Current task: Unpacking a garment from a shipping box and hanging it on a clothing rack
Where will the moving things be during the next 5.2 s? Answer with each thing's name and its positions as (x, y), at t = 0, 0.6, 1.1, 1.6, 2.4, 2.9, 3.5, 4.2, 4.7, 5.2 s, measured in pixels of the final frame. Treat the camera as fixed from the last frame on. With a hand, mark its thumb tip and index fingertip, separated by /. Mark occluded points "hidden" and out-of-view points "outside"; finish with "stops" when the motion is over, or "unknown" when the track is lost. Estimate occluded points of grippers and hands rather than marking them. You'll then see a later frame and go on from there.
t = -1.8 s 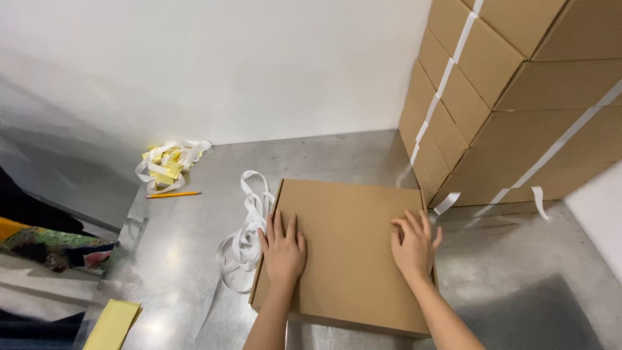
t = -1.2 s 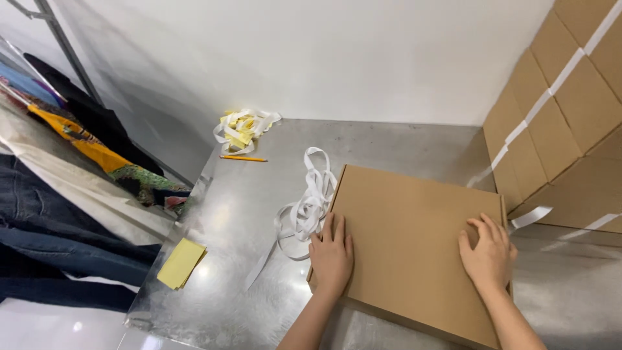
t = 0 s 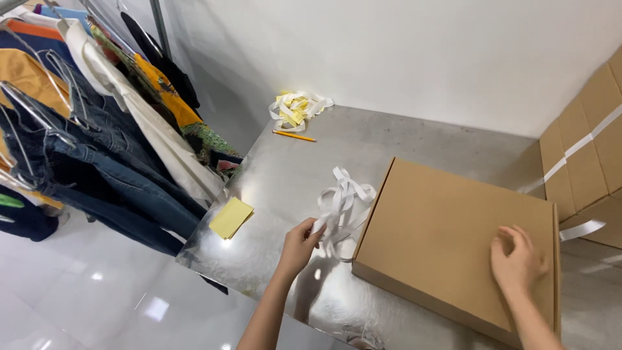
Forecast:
white ribbon strap: (342, 212) outside outside outside outside outside outside outside outside hidden
left hand: (324, 226)/(321, 238) outside outside outside outside outside outside outside outside unknown
right hand: (497, 241)/(497, 231) outside outside outside unknown

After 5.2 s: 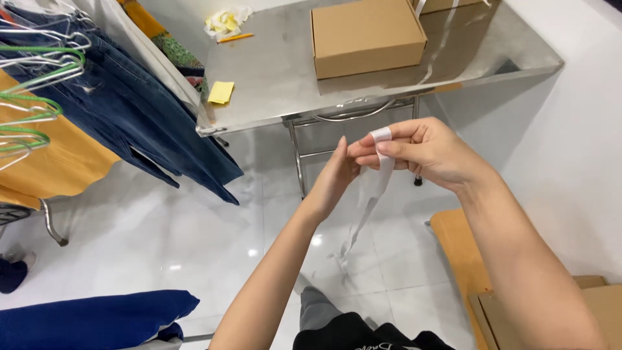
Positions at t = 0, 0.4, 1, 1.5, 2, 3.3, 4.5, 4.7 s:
white ribbon strap: (381, 167) (399, 137) (380, 173) (376, 160) (391, 158) (390, 181) (365, 170) (366, 174)
left hand: (343, 135)/(384, 138) (413, 156)/(423, 160) (396, 86)/(430, 106) (353, 97)/(378, 86) (370, 143)/(421, 166) (346, 158)/(393, 164) (368, 139)/(369, 125) (365, 146)/(362, 132)
right hand: (378, 149)/(363, 141) (411, 99)/(389, 67) (423, 132)/(364, 167) (382, 195)/(368, 199) (381, 132)/(367, 117) (382, 152)/(371, 159) (363, 191)/(355, 194) (362, 197)/(356, 194)

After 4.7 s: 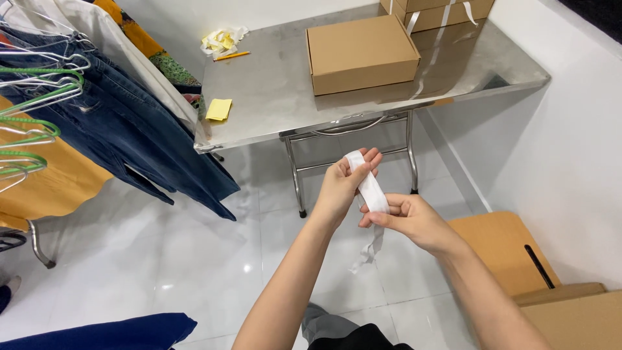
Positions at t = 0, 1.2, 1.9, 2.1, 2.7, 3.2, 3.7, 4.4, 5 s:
white ribbon strap: (371, 192) (386, 177) (387, 196) (375, 188) (356, 164) (348, 158) (354, 172) (365, 255) (330, 208)
left hand: (370, 165)/(366, 150) (406, 210)/(399, 201) (402, 177)/(422, 187) (391, 154)/(414, 157) (356, 127)/(378, 118) (344, 118)/(372, 113) (355, 139)/(388, 142) (371, 258)/(397, 270) (314, 183)/(328, 177)
right hand: (369, 216)/(362, 213) (393, 168)/(379, 161) (400, 158)/(367, 162) (400, 176)/(375, 182) (369, 209)/(376, 207) (361, 247)/(359, 245) (361, 227)/(357, 189) (352, 197)/(336, 190) (331, 174)/(313, 171)

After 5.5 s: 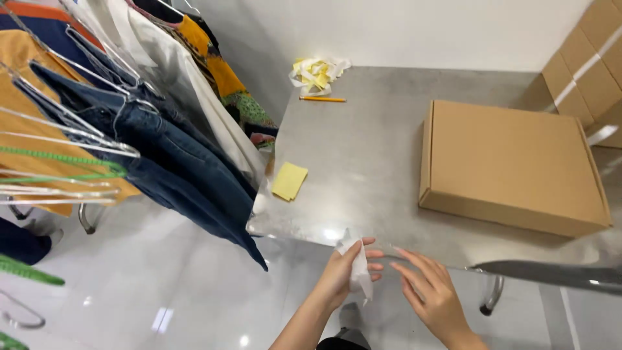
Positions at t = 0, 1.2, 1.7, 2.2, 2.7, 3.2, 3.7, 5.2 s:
white ribbon strap: (357, 265) (312, 189) stops
brown cardboard shipping box: (510, 167) (510, 167) (510, 167) (510, 167) (501, 164) (494, 179) (506, 202) (508, 157)
left hand: (361, 239)/(374, 240) (293, 183)/(302, 183) (382, 196)/(389, 200) (420, 198)/(423, 198) (435, 178)/(416, 185) (404, 187)/(408, 189) (420, 180)/(425, 168) (448, 177)/(454, 154)
right hand: (403, 279)/(392, 265) (366, 199)/(358, 193) (479, 217)/(474, 217) (534, 229)/(502, 222) (533, 222)/(510, 225) (533, 229)/(524, 233) (550, 252)/(532, 260) (543, 225)/(543, 208)

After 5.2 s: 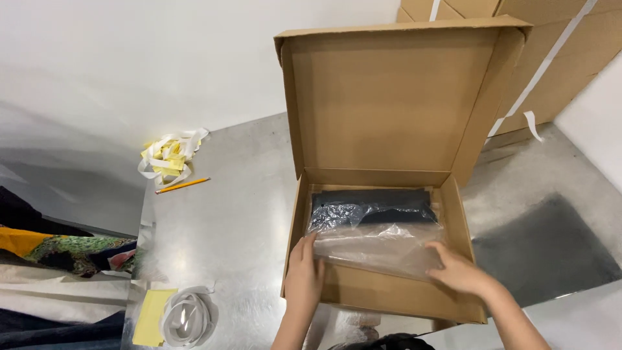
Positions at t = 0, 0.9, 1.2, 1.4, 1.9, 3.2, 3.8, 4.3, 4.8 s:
clear plastic bag with dark garment: (374, 233) (378, 209) (378, 208) (384, 205) (402, 275) (388, 346) outside outside outside
left hand: (318, 263)/(316, 234) (303, 213)/(302, 195) (302, 222)/(292, 211) (298, 214)/(287, 205) (309, 243)/(307, 225) outside outside outside outside
right hand: (427, 274)/(424, 247) (443, 238)/(432, 195) (441, 219)/(443, 180) (453, 201)/(458, 169) (513, 262)/(502, 249) outside outside outside outside

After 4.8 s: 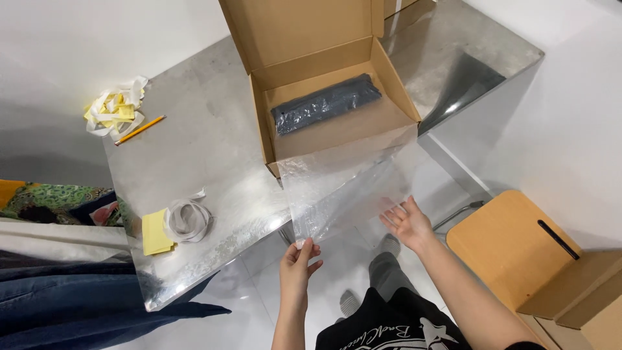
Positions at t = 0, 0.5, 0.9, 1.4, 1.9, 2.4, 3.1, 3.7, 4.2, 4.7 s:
clear plastic bag with dark garment: (342, 163) (353, 163) (353, 156) (354, 157) (347, 162) (345, 161) (354, 168) (359, 148) (358, 150) (349, 135)
left hand: (309, 240)/(314, 245) (375, 216)/(375, 207) (407, 203)/(409, 202) (409, 200)/(412, 198) (409, 206)/(409, 204) (403, 211)/(400, 209) (306, 215)/(312, 219) (279, 166)/(311, 117) (288, 188)/(314, 138) (283, 105)/(289, 88)
right hand: (409, 196)/(398, 202) (445, 183)/(438, 193) (447, 181)/(442, 191) (448, 182)/(441, 193) (432, 198)/(421, 198) (411, 212)/(407, 207) (431, 203)/(427, 210) (446, 173)/(449, 175) (312, 137)/(325, 132) (335, 105)/(346, 93)

